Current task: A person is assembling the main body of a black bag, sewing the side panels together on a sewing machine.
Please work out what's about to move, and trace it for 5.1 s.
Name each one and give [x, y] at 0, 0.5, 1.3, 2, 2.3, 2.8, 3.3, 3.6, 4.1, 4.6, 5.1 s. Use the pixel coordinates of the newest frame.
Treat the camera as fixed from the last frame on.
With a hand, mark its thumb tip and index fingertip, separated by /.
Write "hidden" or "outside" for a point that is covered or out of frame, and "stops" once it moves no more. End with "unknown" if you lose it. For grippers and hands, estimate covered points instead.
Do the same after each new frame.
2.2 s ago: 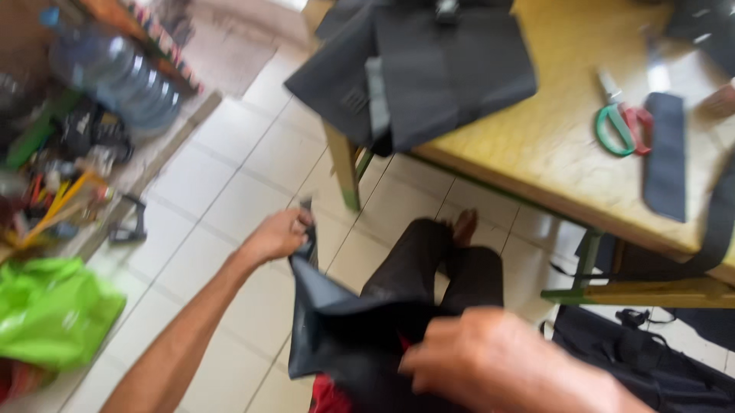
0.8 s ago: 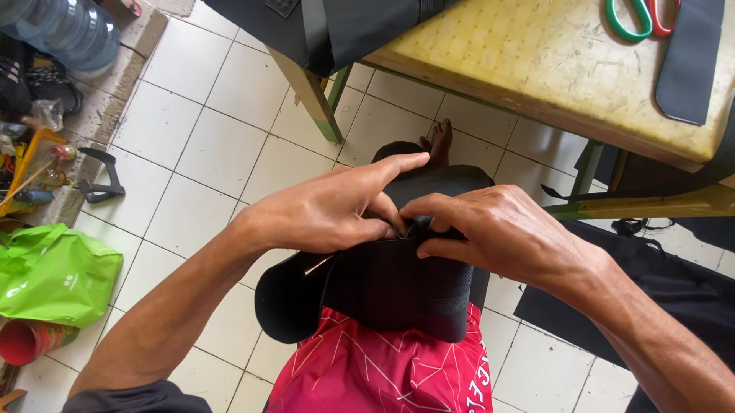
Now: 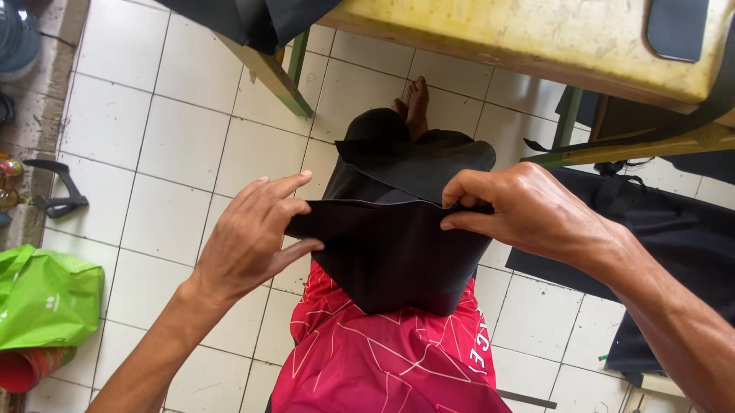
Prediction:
black fabric bag body panel: [396, 241] [406, 240] [130, 270] [144, 254] [377, 232] [366, 232] [368, 230] [370, 228] [381, 217] [359, 234] [372, 205]
right hand: [449, 233]/[455, 214] [479, 238]/[487, 217] [469, 219]/[457, 187] [385, 208]/[400, 175] [444, 223]/[443, 205] [428, 231]/[420, 213] [423, 233]/[416, 218] [423, 232]/[421, 221] [431, 231]/[437, 230] [450, 217]/[448, 209] [458, 216]/[457, 215]

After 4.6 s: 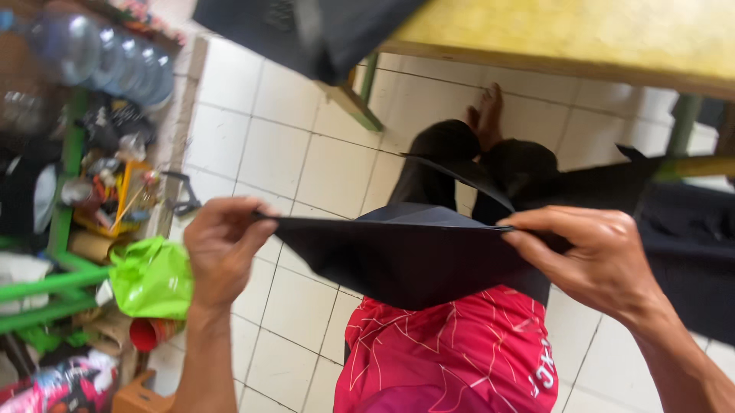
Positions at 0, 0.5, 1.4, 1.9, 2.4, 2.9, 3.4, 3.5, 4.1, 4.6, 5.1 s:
black fabric bag body panel: [413, 247] [428, 219] [441, 235] [434, 225] [463, 199] [405, 189] [415, 203] [412, 186] [423, 180] [426, 171] [427, 171]
scissors with red and green handles: outside outside outside outside outside outside outside outside [582, 201] [580, 207] [584, 208]
left hand: [274, 227]/[256, 211] [275, 225]/[250, 216] [283, 226]/[258, 217] [316, 191]/[290, 188] [361, 192]/[314, 204] [397, 193]/[358, 214] [400, 190]/[365, 202] [404, 180]/[366, 189] [428, 197]/[388, 196] [434, 203]/[392, 204] [436, 205]/[391, 211]
right hand: [511, 238]/[509, 229] [519, 237]/[517, 235] [510, 254]/[512, 248] [547, 234]/[552, 229] [592, 198]/[583, 165] outside outside [707, 9]/outside [566, 260]/[615, 196] [576, 246]/[614, 200] [579, 249]/[621, 204]

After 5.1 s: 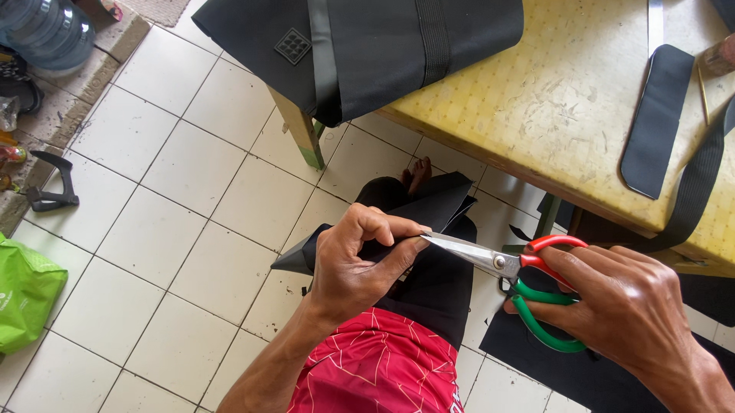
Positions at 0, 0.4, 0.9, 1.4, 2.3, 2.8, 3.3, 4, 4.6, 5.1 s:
black fabric bag body panel: [423, 218] [421, 216] [415, 212] [375, 227] [481, 258] [468, 251] [469, 245] [510, 230] [511, 239] [342, 145]
scissors with red and green handles: [514, 266] [515, 268] [565, 177] [572, 132] stops
left hand: [423, 247]/[389, 247] [425, 248]/[391, 249] [414, 235]/[381, 234] [337, 198]/[307, 200] [453, 266]/[450, 266] [402, 270]/[400, 254] [445, 274]/[460, 269] [468, 218]/[489, 234] [457, 165]/[457, 161] [205, 65]/[216, 37]
right hand: [509, 297]/[540, 266] [509, 300]/[546, 270] [557, 204]/[573, 204] [420, 262]/[435, 228] [513, 345]/[476, 298] [552, 344]/[534, 331] [531, 350]/[524, 350] [589, 307]/[579, 326] [566, 313]/[599, 267] [462, 247]/[484, 224]

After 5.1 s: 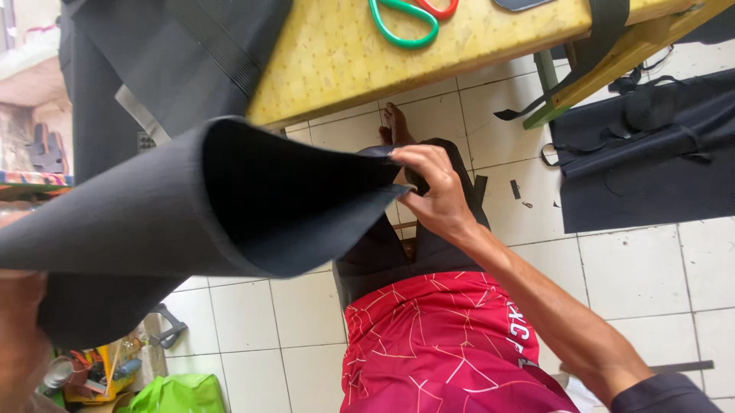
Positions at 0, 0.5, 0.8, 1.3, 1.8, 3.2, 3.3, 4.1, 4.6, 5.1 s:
black fabric bag body panel: [201, 206] [199, 309] [366, 279] [385, 251] [392, 245] [384, 245] [384, 244] [377, 240] stops
left hand: [48, 240]/[53, 208] outside/[117, 393] [270, 339]/[277, 342] [387, 329]/[370, 300] [411, 302]/[413, 294] [410, 287]/[412, 287] [411, 284]/[413, 284] [412, 280]/[418, 278] stops
right hand: [399, 193]/[395, 162] [417, 166]/[406, 164] [450, 228]/[446, 235] [460, 238]/[452, 242] [462, 275]/[459, 276] [443, 288]/[445, 289] [441, 287]/[443, 287] [431, 276]/[428, 267] stops

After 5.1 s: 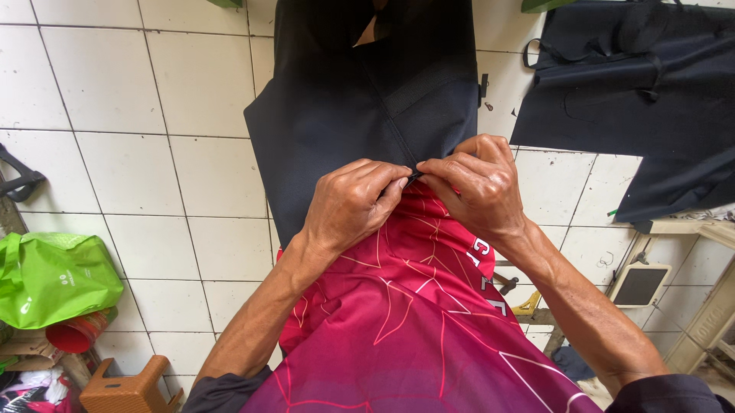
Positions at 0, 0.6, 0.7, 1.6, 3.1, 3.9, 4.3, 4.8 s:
black fabric bag body panel: [362, 120] [365, 115] [365, 115] [363, 114] [344, 134] [344, 179] [322, 165] [323, 156]
left hand: [403, 183]/[409, 182] [409, 177]/[411, 174] [408, 176]/[411, 173] [412, 172]/[410, 170] [295, 248]/[300, 247] [148, 188]/[120, 187] [137, 168]/[73, 135] [130, 169]/[107, 151]
right hand: [425, 176]/[424, 174] [425, 176]/[423, 168] [426, 175]/[423, 166] [424, 171]/[426, 166] [438, 135]/[447, 136] [517, 167]/[530, 155] [493, 158]/[505, 147] [489, 152]/[505, 147]

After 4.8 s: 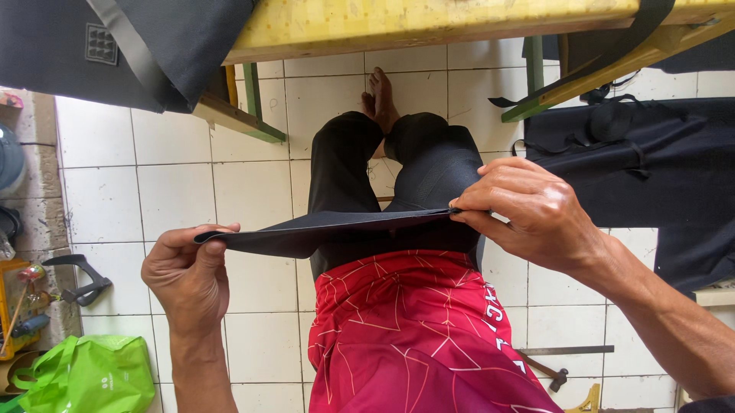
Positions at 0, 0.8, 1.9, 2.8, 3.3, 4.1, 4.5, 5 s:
black fabric bag body panel: [345, 229] [351, 224] [326, 213] [336, 222] [320, 221] [330, 234] [324, 228] [321, 218]
scissors with red and green handles: hidden outside outside outside [426, 24] [356, 228] [331, 228] [379, 131]
left hand: [221, 248]/[208, 238] [236, 227]/[209, 234] [181, 208]/[144, 226] [262, 223]/[228, 235] [268, 216]/[231, 227] [290, 229]/[249, 240] [282, 228]/[242, 239] [273, 219]/[235, 231]
right hand: [453, 217]/[462, 213] [471, 219]/[476, 212] [436, 226]/[445, 221] outside [483, 76]/[478, 57] [422, 247]/[430, 190] [408, 240]/[425, 184] [436, 152]/[444, 126]

